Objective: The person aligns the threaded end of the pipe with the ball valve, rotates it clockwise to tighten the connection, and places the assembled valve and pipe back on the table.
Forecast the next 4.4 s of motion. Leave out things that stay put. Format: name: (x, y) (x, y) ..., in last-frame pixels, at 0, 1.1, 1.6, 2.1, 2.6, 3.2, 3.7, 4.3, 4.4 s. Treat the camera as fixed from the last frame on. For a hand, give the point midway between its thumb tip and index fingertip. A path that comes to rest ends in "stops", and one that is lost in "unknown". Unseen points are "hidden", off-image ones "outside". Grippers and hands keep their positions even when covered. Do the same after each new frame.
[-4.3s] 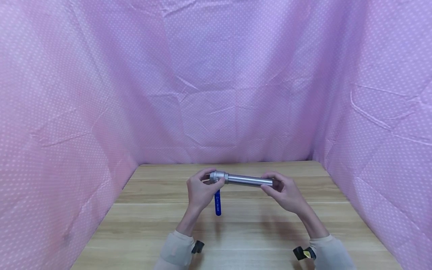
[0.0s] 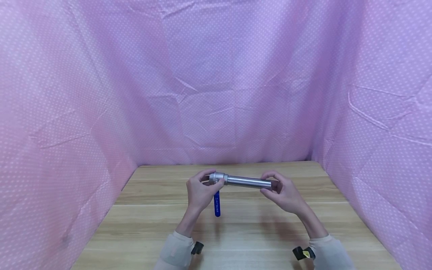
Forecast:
metal ball valve with blue handle: (218, 179) (218, 179) (218, 179) (218, 179) (218, 180) (218, 182) (220, 185) (222, 191) (222, 192)
threaded steel pipe: (249, 182) (249, 182) (249, 182) (249, 182) (249, 183) (247, 184) (248, 186) (249, 192) (249, 193)
left hand: (218, 176) (218, 176) (218, 176) (218, 177) (218, 177) (218, 180) (221, 185) (223, 192) (223, 193)
right hand: (261, 187) (261, 187) (260, 187) (260, 187) (260, 187) (258, 188) (258, 190) (259, 195) (259, 197)

